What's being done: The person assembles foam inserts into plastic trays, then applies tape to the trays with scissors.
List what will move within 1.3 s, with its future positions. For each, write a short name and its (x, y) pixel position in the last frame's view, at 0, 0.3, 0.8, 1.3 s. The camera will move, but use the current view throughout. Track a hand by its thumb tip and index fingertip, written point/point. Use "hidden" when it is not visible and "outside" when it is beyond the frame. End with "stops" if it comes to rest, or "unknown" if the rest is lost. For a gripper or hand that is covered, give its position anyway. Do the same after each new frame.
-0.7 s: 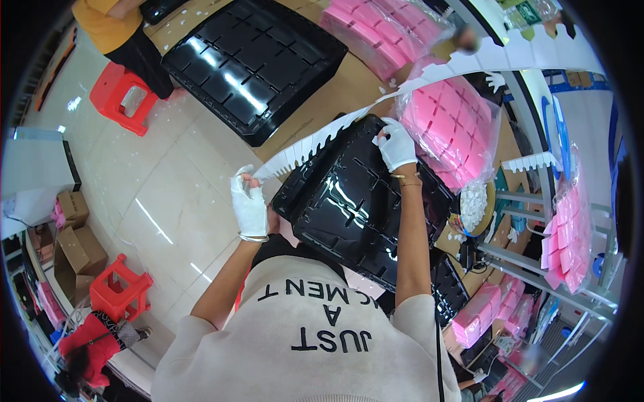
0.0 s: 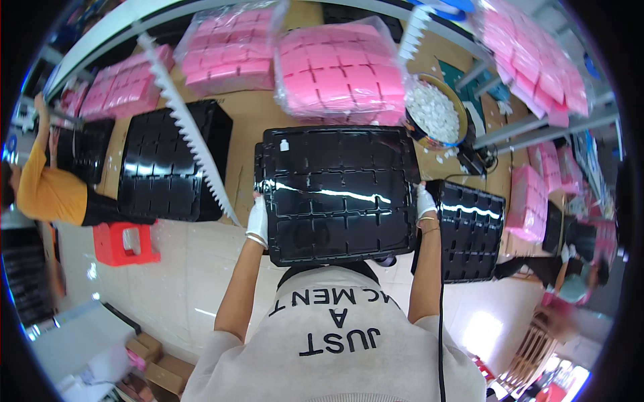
black plastic tray: (340, 193) (334, 192) (281, 221) (286, 229)
left hand: (255, 192)/(273, 198) (252, 164)/(270, 165) (198, 207)/(211, 200) (203, 215)/(215, 209)
right hand: (420, 180)/(412, 188) (401, 204)/(395, 203) (361, 225)/(359, 213) (374, 234)/(364, 220)

